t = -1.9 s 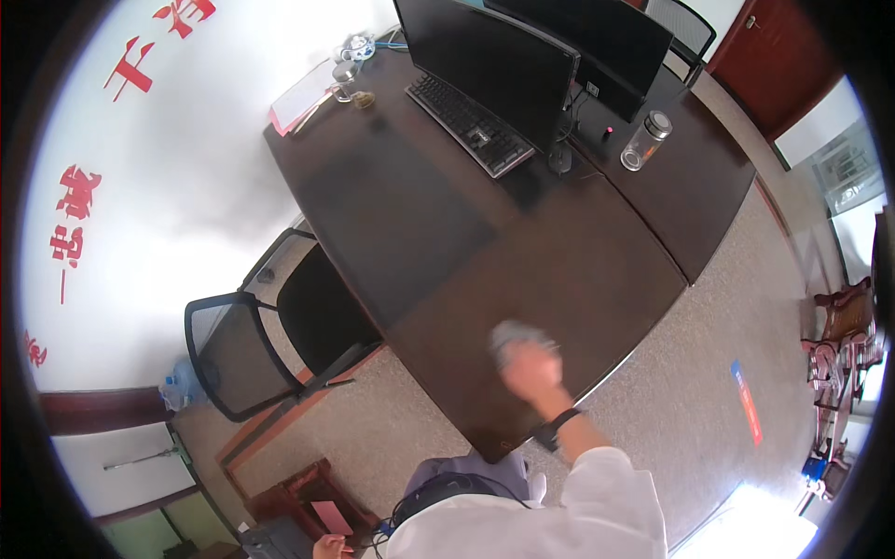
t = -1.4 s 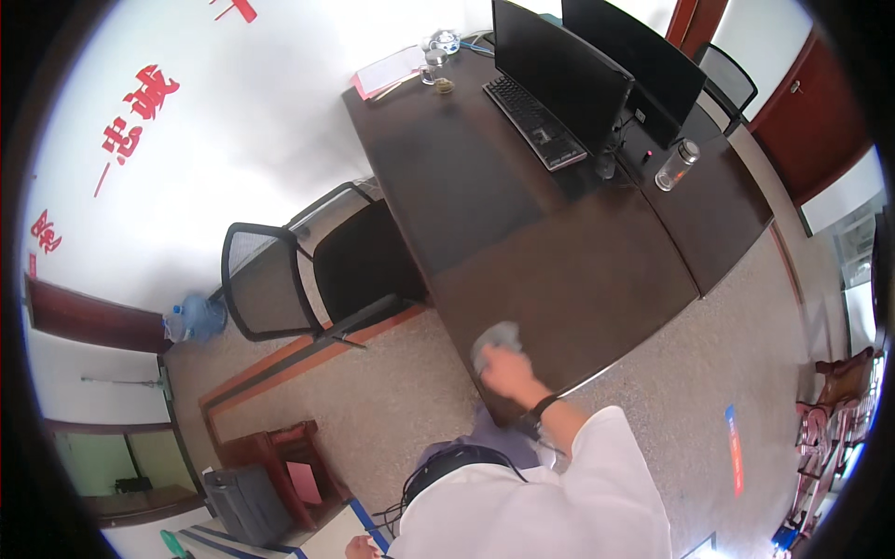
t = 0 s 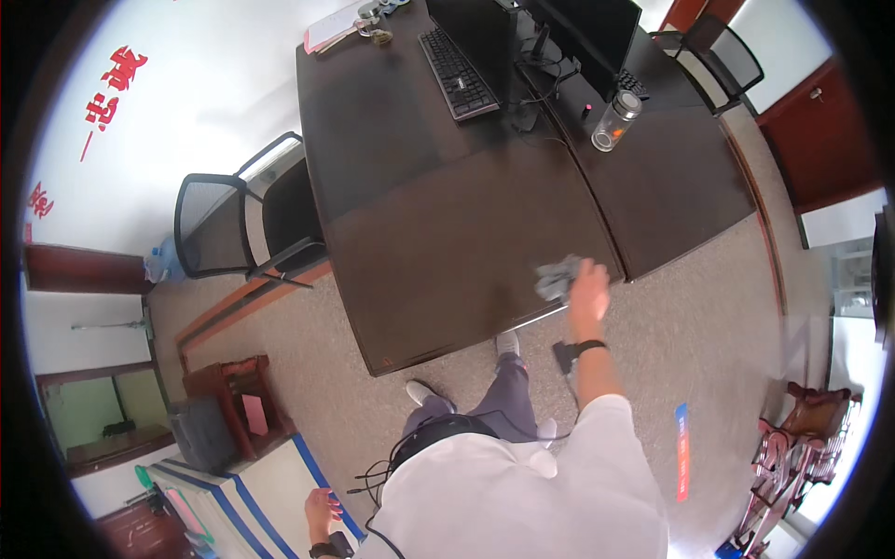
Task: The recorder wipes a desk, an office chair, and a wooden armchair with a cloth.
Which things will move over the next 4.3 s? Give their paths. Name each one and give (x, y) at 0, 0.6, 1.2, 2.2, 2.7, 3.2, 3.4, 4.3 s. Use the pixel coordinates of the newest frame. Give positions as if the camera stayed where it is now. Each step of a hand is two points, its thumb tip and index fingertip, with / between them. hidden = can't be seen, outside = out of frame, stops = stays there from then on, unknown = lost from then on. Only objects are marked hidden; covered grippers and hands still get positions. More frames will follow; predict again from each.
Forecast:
gray cleaning cloth: (559, 278) (470, 263) (407, 230) (602, 219) (581, 283) (425, 203) (353, 229) (451, 304)
left hand: (324, 490)/(331, 491) (359, 514)/(365, 512) (399, 553)/(405, 552) (367, 481)/(371, 482) (360, 469)/(365, 468) (364, 536)/(372, 536) (374, 540)/(382, 540) (273, 411)/(278, 409)
right hand: (585, 276)/(589, 269) (489, 242)/(488, 238) (400, 236)/(393, 227) (596, 238)/(591, 224) (578, 301)/(570, 287) (419, 215)/(411, 199) (344, 239)/(338, 232) (458, 319)/(448, 306)

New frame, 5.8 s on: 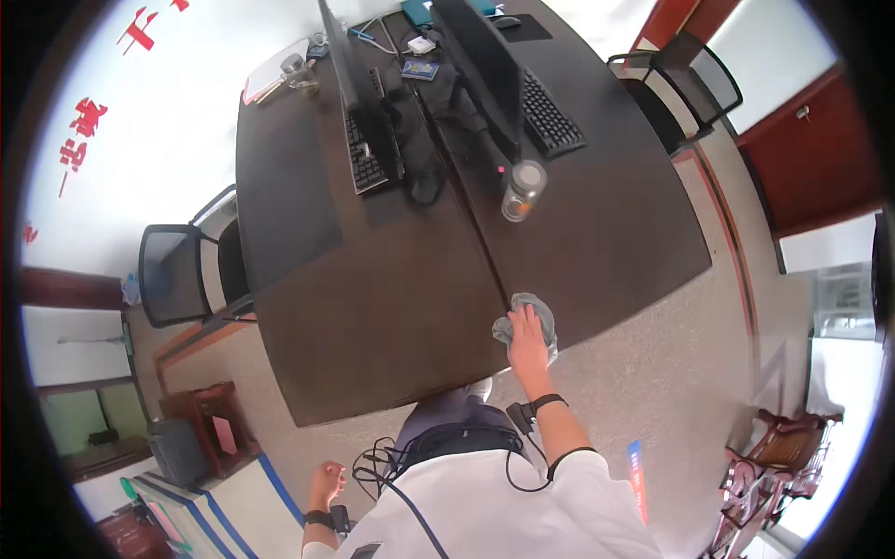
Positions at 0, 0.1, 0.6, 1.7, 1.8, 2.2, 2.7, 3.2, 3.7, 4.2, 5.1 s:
gray cleaning cloth: (527, 324) (522, 304) (509, 284) (683, 266) (686, 264) (605, 273) (598, 185) (663, 250) (602, 204) (740, 294) (645, 154)
left hand: (340, 467)/(344, 470) (347, 460)/(352, 463) (365, 468)/(371, 472) (440, 491)/(442, 493) (439, 473)/(440, 475) (521, 325)/(510, 286) (536, 328)/(526, 286) (537, 327)/(520, 288) (526, 318)/(510, 286) (567, 326)/(541, 295) (591, 309)/(562, 266)
right hand: (519, 332)/(516, 311) (511, 314)/(508, 293) (505, 300)/(498, 282) (677, 275)/(677, 261) (679, 272)/(680, 259) (612, 283)/(601, 261) (592, 199)/(585, 175) (660, 262)/(653, 239) (612, 219)/(597, 201) (733, 296)/(733, 284) (645, 173)/(633, 154)

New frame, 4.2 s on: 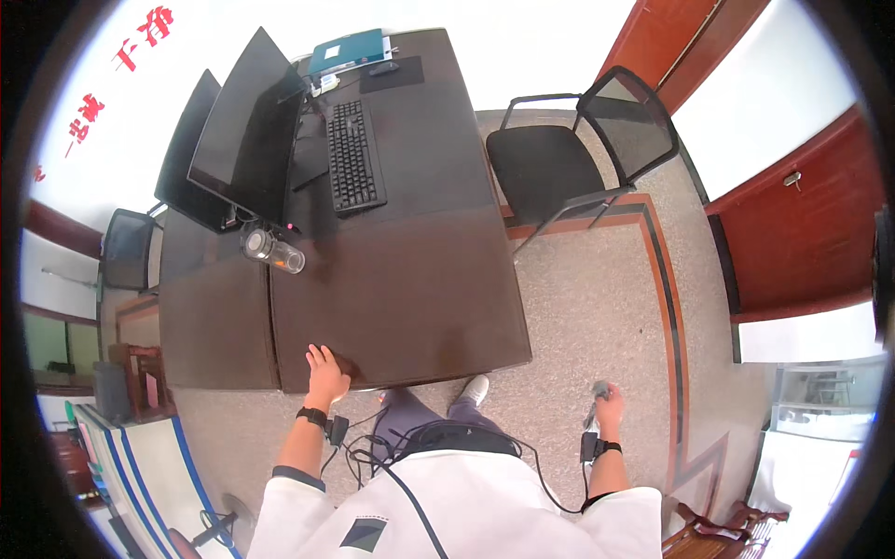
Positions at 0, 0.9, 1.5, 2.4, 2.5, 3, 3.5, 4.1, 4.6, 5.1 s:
gray cleaning cloth: (598, 395) (476, 215) (478, 227) (578, 451) (573, 433) (454, 367) (320, 383) (591, 453) (469, 341) (475, 346)
left hand: (341, 378)/(322, 345) (363, 369)/(339, 323) (363, 370)/(339, 324) (359, 354)/(347, 316) (347, 351)/(339, 325) (261, 521)/(264, 521) (294, 550)/(292, 538) (255, 475)/(257, 469) (340, 348)/(346, 346) (469, 354)/(462, 338)
right hand: (593, 395)/(600, 380) (469, 237)/(456, 215) (488, 249)/(468, 237) (586, 441)/(588, 430) (584, 425)/(591, 413) (434, 374)/(448, 363) (314, 391)/(313, 376) (601, 441)/(606, 447) (527, 383)/(529, 366) (620, 543)/(616, 546)

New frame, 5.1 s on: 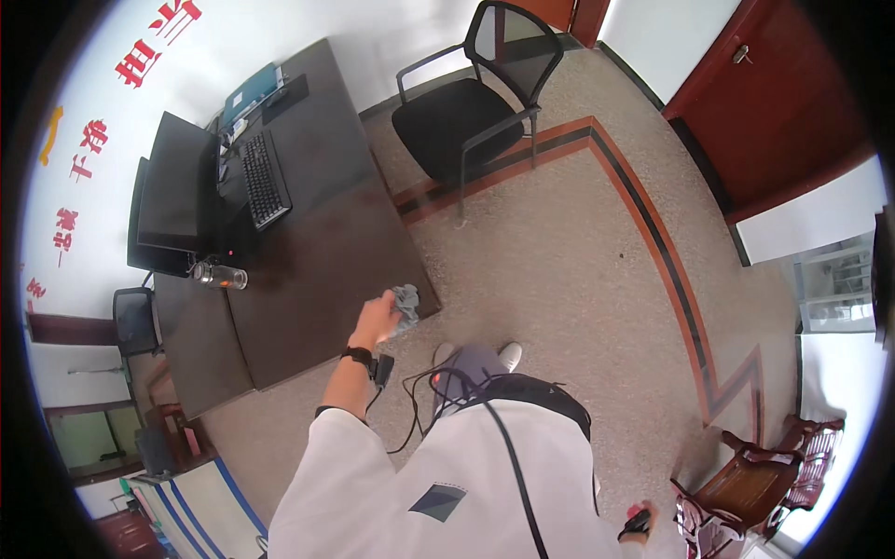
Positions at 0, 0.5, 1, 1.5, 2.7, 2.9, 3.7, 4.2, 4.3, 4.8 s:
gray cleaning cloth: (403, 307) (438, 278) (401, 196) (381, 155) (450, 294) (450, 318) (384, 326) (371, 337) (345, 348) (260, 378)
left hand: (402, 316)/(393, 303) (439, 289)/(429, 277) (405, 213)/(395, 202) (387, 169)/(379, 163) (453, 308)/(438, 296) (443, 328)/(436, 317) (338, 400)/(320, 389) outside outside (361, 558)/(364, 555)
right hand: (649, 501)/(646, 504) (672, 456)/(657, 461) (739, 361)/(726, 361) (726, 338)/(721, 349) (700, 368)/(697, 372) (689, 412)/(685, 415) (592, 305)/(593, 303) (394, 335)/(388, 315) (370, 346)/(364, 328) (278, 384)/(283, 361)

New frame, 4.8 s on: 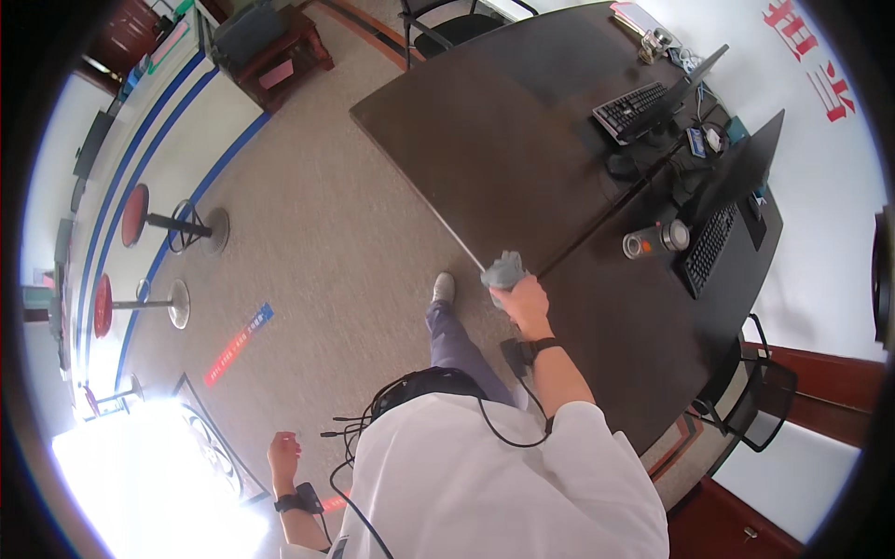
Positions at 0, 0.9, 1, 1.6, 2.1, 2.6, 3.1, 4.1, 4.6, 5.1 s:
gray cleaning cloth: (503, 273) (511, 241) (511, 268) (520, 284) (368, 128) (445, 64) (392, 81) (414, 170) (537, 415) (574, 396)
left hand: (290, 441)/(294, 438) (247, 316)/(251, 313) (245, 300)/(249, 297) (217, 339)/(220, 338) (202, 289)/(206, 288) (199, 236)/(203, 237) (207, 206)/(210, 207) (244, 311)/(249, 303) (259, 394)/(260, 380) (296, 419)/(296, 408)
right hand: (495, 290)/(524, 285) (513, 266)/(530, 251) (512, 292)/(530, 279) (500, 285)/(508, 292) (362, 135)/(363, 141) (448, 81)/(461, 72) (392, 105)/(400, 99) (422, 202)/(427, 192) (550, 405)/(555, 407) (574, 403)/(585, 404)

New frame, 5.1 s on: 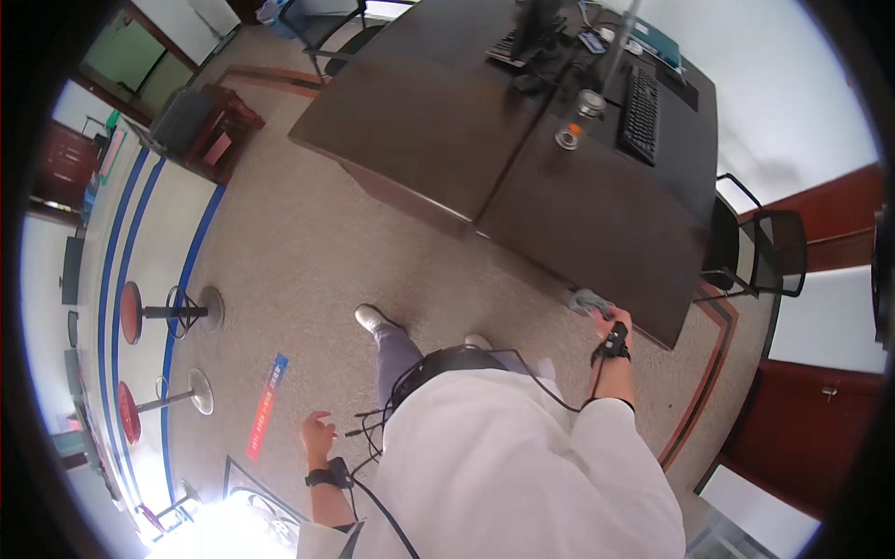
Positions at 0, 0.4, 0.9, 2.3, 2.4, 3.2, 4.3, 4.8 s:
gray cleaning cloth: (590, 302) (665, 352) (644, 338) (706, 432) (709, 426) (731, 296) (718, 278) (697, 291)
left hand: (332, 427)/(329, 415) (381, 480)/(379, 466) (474, 525)/(469, 516) (637, 333)/(634, 336) (642, 327)/(639, 330) (696, 262)/(691, 233) (692, 240)/(690, 217) (695, 249)/(691, 218)
right hand: (595, 312)/(606, 311) (673, 348)/(667, 345) (656, 337)/(658, 337) (717, 417)/(716, 423) (719, 411)/(717, 418) (731, 299)/(734, 292) (720, 288)/(720, 279) (685, 289)/(686, 286)

